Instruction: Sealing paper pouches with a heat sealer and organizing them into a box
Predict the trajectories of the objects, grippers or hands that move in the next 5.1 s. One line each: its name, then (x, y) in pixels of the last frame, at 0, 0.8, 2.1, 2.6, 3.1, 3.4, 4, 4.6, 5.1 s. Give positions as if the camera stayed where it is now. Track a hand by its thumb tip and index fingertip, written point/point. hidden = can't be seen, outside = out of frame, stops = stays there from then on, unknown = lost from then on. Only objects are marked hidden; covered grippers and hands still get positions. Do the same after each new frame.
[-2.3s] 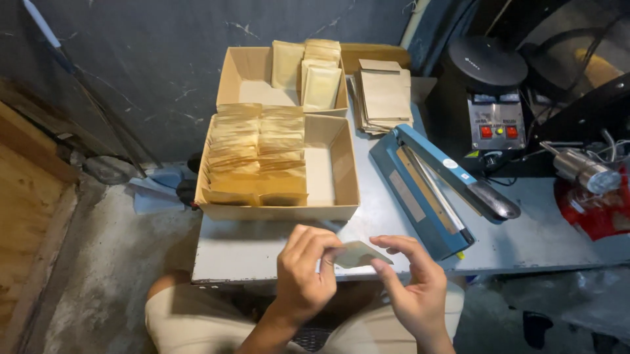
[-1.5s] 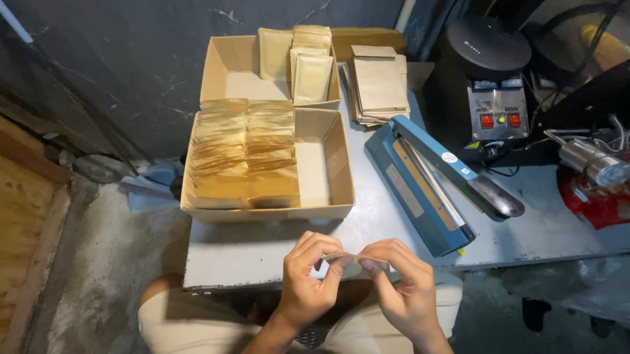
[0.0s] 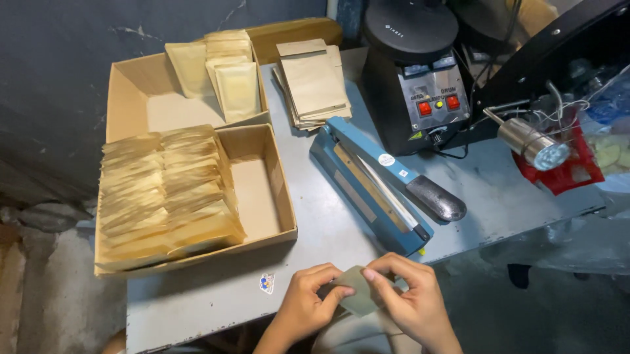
tan paper pouch: (360, 290) (363, 269) (360, 218) (357, 219) (356, 220) (356, 219) (381, 266) (375, 275) (363, 235)
blue heat sealer lever with black grip: (396, 169) (396, 169) (381, 180) (381, 181) (380, 180) (384, 179) (394, 172) stops
left hand: (353, 287)/(348, 291) (342, 274)/(326, 241) (347, 228)/(338, 214) (347, 229)/(338, 215) (344, 231)/(322, 208) (346, 235)/(335, 222) (359, 295)/(363, 295) (335, 289)/(323, 248) (344, 249)/(341, 249)
right hand: (367, 270)/(367, 280) (410, 252)/(405, 246) (426, 237)/(428, 223) (423, 240)/(425, 225) (421, 241)/(423, 227) (432, 239)/(433, 221) (421, 259)/(415, 288) (404, 247)/(400, 242) (440, 236)/(439, 235)

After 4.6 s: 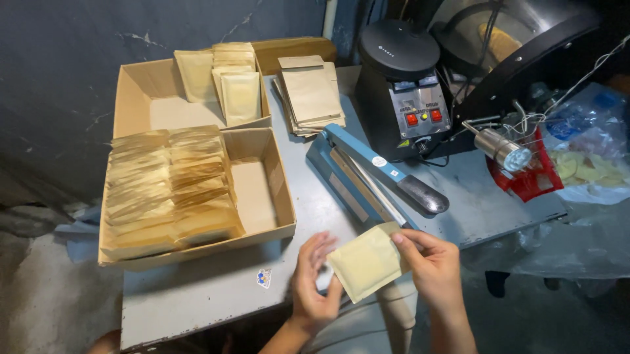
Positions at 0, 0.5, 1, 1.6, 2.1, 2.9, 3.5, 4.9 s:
tan paper pouch: (369, 262) (357, 228) (355, 214) (355, 216) (355, 218) (351, 226) (321, 294) (200, 241)
blue heat sealer lever with black grip: (386, 168) (386, 168) (382, 169) (378, 176) (378, 178) (392, 166) stops
left hand: (333, 274)/(322, 236) (340, 241)/(336, 241) (346, 224)/(343, 217) (345, 225)/(343, 212) (344, 226)/(342, 212) (336, 243)/(334, 229) (311, 302)/(299, 311) (192, 302)/(196, 302)
right hand: (395, 237)/(392, 234) (428, 224)/(427, 223) (422, 214)/(425, 204) (417, 227)/(418, 218) (416, 228)/(416, 222) (414, 239)/(449, 219) (346, 276)/(341, 276) (223, 235)/(209, 241)

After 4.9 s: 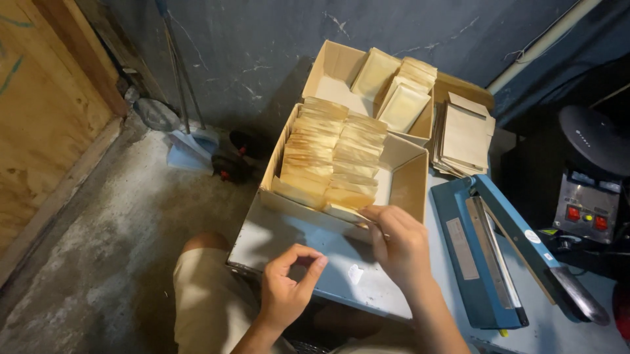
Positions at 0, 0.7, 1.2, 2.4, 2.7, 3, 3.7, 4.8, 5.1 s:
tan paper pouch: (403, 107) (403, 107) (403, 107) (428, 76) (425, 116) (398, 213) (398, 287) (389, 281) (402, 280)
left hand: (322, 259)/(322, 260) (334, 251)/(332, 254) (382, 183)/(375, 185) (421, 68)/(417, 60) (402, 113)/(400, 108) (371, 215)/(371, 208) (372, 285)/(370, 278) (365, 272)/(363, 271) (378, 282)/(381, 277)
right hand: (378, 220)/(363, 218) (366, 216)/(361, 215) (374, 221)/(369, 208) (384, 222)/(388, 214) (413, 218)/(414, 205) (431, 240)/(426, 237) (437, 291)/(429, 301) (419, 274)/(419, 294) (436, 271)/(426, 270)

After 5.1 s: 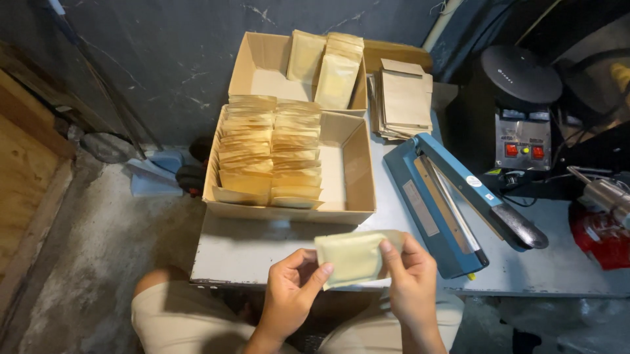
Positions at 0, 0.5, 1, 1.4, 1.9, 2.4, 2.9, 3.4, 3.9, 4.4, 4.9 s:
tan paper pouch: (356, 258) (367, 265) (355, 259) (378, 261) (426, 235) (436, 233) (437, 233) (435, 233) (435, 233) (431, 233) (422, 257)
blue heat sealer lever with black grip: (479, 189) (479, 189) (479, 189) (479, 189) (479, 189) (471, 196) (464, 199) (462, 201) (462, 201) (466, 198) (481, 192)
left hand: (331, 267)/(334, 261) (341, 275)/(344, 268) (333, 268)/(335, 256) (352, 273)/(355, 261) (407, 245)/(405, 230) (425, 241)/(418, 234) (426, 242)/(419, 235) (425, 240)/(418, 235) (426, 241)/(418, 235) (417, 242)/(414, 227) (403, 266)/(402, 253)
right hand: (385, 241)/(377, 242) (409, 243)/(395, 258) (398, 254)/(396, 280) (422, 254)/(413, 273) (548, 257)/(557, 248) (530, 250)/(529, 235) (512, 260)/(511, 245) (506, 264)/(506, 248) (505, 267)/(505, 250) (510, 262)/(517, 245) (480, 277)/(494, 262)

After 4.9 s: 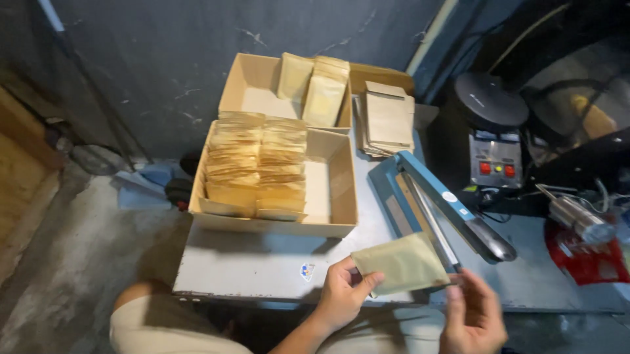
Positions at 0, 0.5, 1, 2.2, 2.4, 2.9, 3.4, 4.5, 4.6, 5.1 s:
tan paper pouch: (399, 265) (376, 276) (375, 287) (374, 302) (381, 289) (402, 243) stops
blue heat sealer lever with black grip: (455, 205) (455, 205) (455, 205) (455, 205) (455, 205) (455, 205) (448, 205) (440, 213) stops
left hand: (382, 275)/(382, 262) (365, 283)/(367, 269) (368, 288)/(366, 290) (371, 280)/(374, 275) (375, 287)/(372, 261) (395, 239)/(390, 223) (397, 235)/(390, 222) (401, 240)/(392, 227) stops
right hand: (454, 284)/(467, 270) (413, 277)/(409, 279) (423, 283)/(415, 274) (409, 299)/(401, 286) (429, 288)/(425, 283) (509, 280)/(534, 267) (481, 264)/(487, 252) (470, 271)/(471, 264) (470, 271)/(470, 265) (464, 268)/(470, 262)

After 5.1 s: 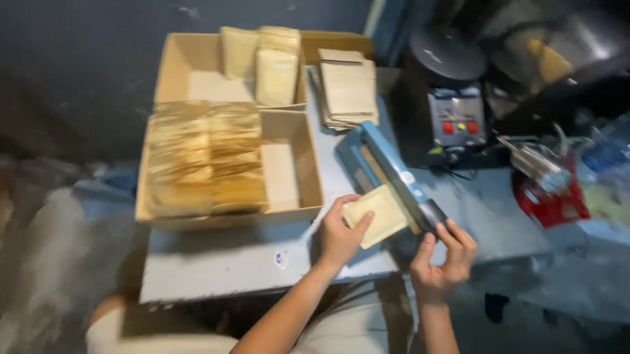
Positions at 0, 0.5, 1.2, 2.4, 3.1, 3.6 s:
tan paper pouch: (377, 215) (372, 255) (311, 278) (290, 128) (297, 129) (297, 129)
blue heat sealer lever with black grip: (406, 180) (421, 167) stops
left hand: (370, 215)/(359, 200) (353, 261)/(343, 234) (298, 281)/(289, 279) (229, 244)/(226, 245) (234, 240)/(231, 244) (237, 240)/(234, 243)
right hand: (433, 234)/(438, 227) (417, 246)/(451, 221) (326, 267)/(323, 250) (300, 111)/(294, 114) (290, 76)/(279, 61) (278, 83)/(267, 77)

